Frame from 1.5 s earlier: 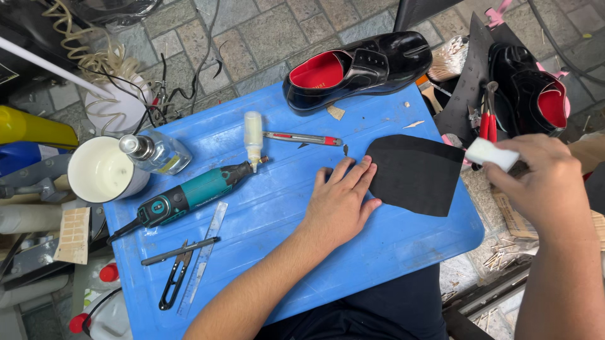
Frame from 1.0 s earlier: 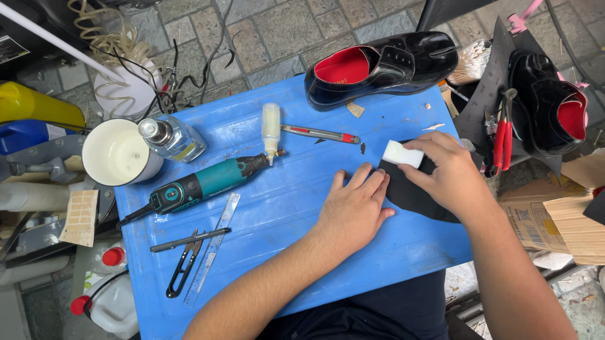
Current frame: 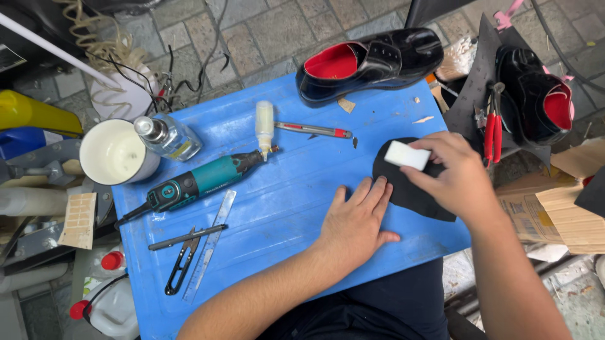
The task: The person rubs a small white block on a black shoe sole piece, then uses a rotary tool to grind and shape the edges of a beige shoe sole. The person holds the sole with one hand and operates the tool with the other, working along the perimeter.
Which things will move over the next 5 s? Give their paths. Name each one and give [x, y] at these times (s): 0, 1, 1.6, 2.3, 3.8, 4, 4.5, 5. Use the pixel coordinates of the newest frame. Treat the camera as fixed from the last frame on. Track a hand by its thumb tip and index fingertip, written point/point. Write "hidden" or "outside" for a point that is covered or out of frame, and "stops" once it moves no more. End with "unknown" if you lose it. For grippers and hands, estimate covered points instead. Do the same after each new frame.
small white block: [407, 156] [477, 164] [411, 159] [456, 178] [406, 183] [452, 194] [411, 174] [467, 187]
black sole piece: [406, 187] [419, 162] [411, 143] [421, 162] [424, 150] [424, 156] [422, 148] [423, 159]
left hand: [398, 241]/[385, 185] [410, 247]/[381, 172] [411, 249]/[386, 178] [374, 197]/[381, 164] [364, 157]/[376, 147] stops
right hand: [406, 170]/[414, 147] [474, 177]/[486, 154] [412, 174]/[415, 153] [455, 192]/[465, 169] [406, 197]/[409, 174] [451, 208]/[456, 185] [415, 190]/[418, 166] [465, 201]/[472, 179]

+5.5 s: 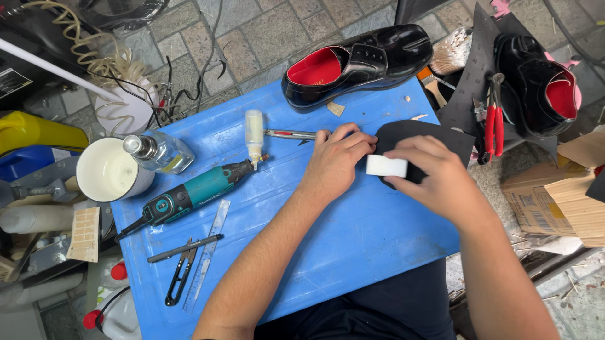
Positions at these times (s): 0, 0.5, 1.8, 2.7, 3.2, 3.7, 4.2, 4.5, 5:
small white block: [387, 166] [469, 180] [493, 177] [467, 154] [402, 129] [501, 152] [502, 171] [474, 173] [482, 186]
black sole piece: [421, 135] [420, 157] [421, 158] [419, 160] [414, 167] [423, 159] stops
left hand: [357, 155]/[369, 153] [355, 152]/[367, 151] [375, 188]/[386, 188] [374, 193]/[385, 189] [380, 193]/[387, 193] [381, 193]/[385, 191] [379, 191]/[389, 191] [376, 191]/[388, 191] [373, 188]/[389, 187]
right hand: [391, 180]/[390, 156] [468, 196]/[474, 172] [490, 189]/[501, 169] [465, 167]/[475, 144] [407, 144]/[410, 120] [495, 159]/[508, 141] [494, 178]/[507, 156] [474, 188]/[485, 166] [478, 202]/[484, 175]

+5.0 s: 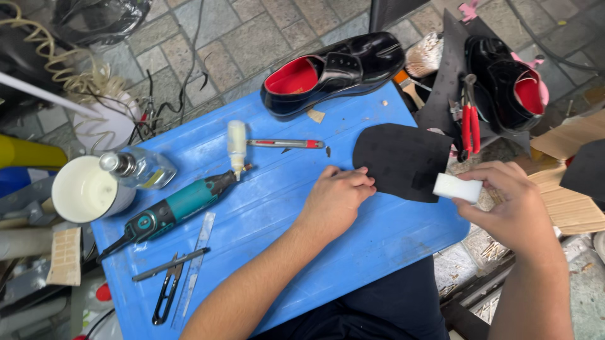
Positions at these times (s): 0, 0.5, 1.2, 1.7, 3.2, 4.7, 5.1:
small white block: [458, 188] [379, 202] [251, 266] [219, 287] [516, 232] hidden hidden
black sole piece: [402, 161] [411, 166] [420, 111] [460, 90] hidden hidden hidden
small glue bottle: [237, 145] [237, 145] [237, 145] [237, 145] [237, 145] [252, 186] [281, 151]
left hand: [356, 193]/[372, 191] [334, 175]/[343, 167] [264, 281]/[250, 247] [236, 296]/[214, 269] [230, 204]/[221, 184] [110, 301]/[102, 296] [130, 290]/[121, 279]
right hand: [456, 203]/[459, 177] [468, 139]/[457, 138] [460, 111]/[443, 106] [494, 102]/[481, 102] [512, 231]/[531, 226] [272, 204]/[236, 190] [272, 169]/[272, 148]

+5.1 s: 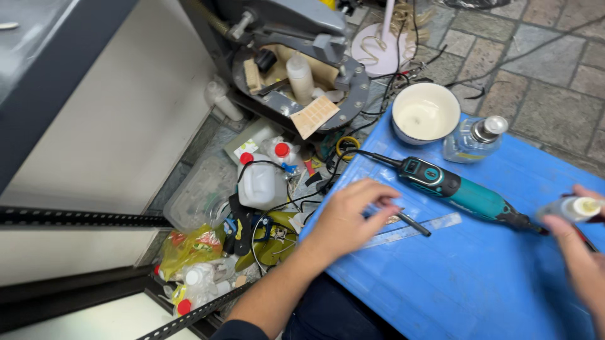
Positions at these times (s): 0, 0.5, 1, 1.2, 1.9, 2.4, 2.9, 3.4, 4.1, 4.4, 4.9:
small glue bottle: [567, 210] [384, 200] hidden hidden hidden hidden hidden hidden hidden hidden hidden
teal rotary tool: [463, 194] [463, 194] [463, 194] [463, 194] [382, 175] [399, 200] [462, 263] [461, 277] [538, 263] stops
red and gray utility knife: [586, 241] [586, 241] [586, 241] [586, 241] [586, 241] [586, 241] [586, 241] [586, 241] [508, 201] [502, 202] [381, 172]
left hand: [395, 211]/[393, 197] [415, 211]/[405, 171] [163, 25]/[130, 32] [177, 46]/[146, 47] [376, 195]/[366, 160] [397, 229]/[385, 189] [462, 327]/[455, 266] [471, 208]/[483, 189] [489, 204]/[506, 187] [478, 212]/[487, 196] [360, 172]/[361, 168]
right hand: [547, 216]/[571, 202] [429, 240]/[443, 207] [432, 219]/[440, 205] [445, 221]/[452, 211] [474, 216]/[479, 210] [432, 241]/[416, 224] [486, 246]/[453, 227] [483, 262]/[446, 244] [577, 257]/[535, 230] [577, 258]/[534, 236] [580, 255]/[542, 233]

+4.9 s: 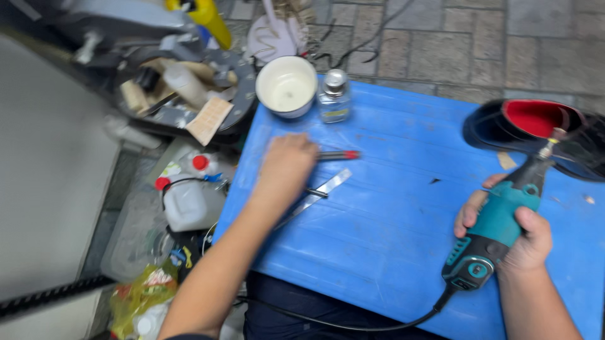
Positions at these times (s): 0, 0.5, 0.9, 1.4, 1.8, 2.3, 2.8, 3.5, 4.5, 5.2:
teal rotary tool: [498, 222] [562, 238] [597, 240] [556, 230] [539, 221] [545, 221] [543, 220] [541, 223] [529, 220] [554, 255]
red and gray utility knife: [326, 156] [286, 154] stops
black shoe with red lining and beige sole: [548, 135] [548, 135] [566, 142] [432, 182] [448, 188] [446, 192] [446, 192] [447, 184] [442, 168] [422, 167]
left hand: [310, 159]/[311, 154] [479, 174]/[493, 144] [570, 141]/[566, 116] [426, 142]/[413, 152] [461, 194]/[452, 167] [511, 277]/[508, 243] [516, 282]/[508, 246] [414, 201]/[450, 166] [396, 178]/[467, 134] [417, 209]/[390, 156]
right hand: [528, 215]/[493, 196] outside/[574, 207] outside outside/[576, 199] outside/[563, 192] outside/[566, 189] [602, 204]/[559, 187] [604, 202]/[564, 193] [557, 196]/[530, 186] [524, 247]/[552, 206]

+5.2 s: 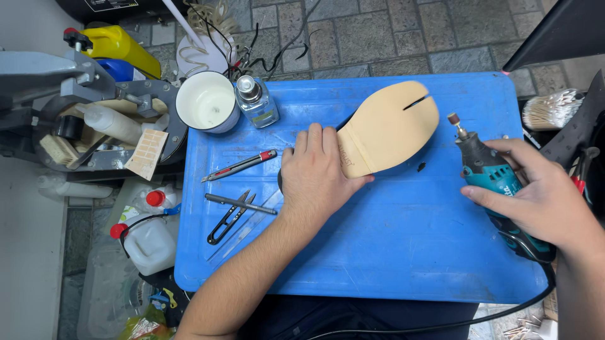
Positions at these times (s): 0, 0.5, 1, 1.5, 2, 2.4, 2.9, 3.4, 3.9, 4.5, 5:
teal rotary tool: [501, 194] [475, 195] [473, 184] [465, 195] [464, 201] [466, 200] [454, 203] [445, 207] [434, 223] [432, 222] [436, 219]
right hand: [470, 194]/[484, 150] [446, 200]/[458, 155] [441, 185]/[456, 143] [432, 200]/[442, 157] [437, 205]/[444, 162] [435, 205]/[442, 162] [426, 206]/[435, 164] [417, 210]/[428, 170] [405, 220]/[419, 177] [405, 217]/[423, 178] [408, 218]/[426, 180]

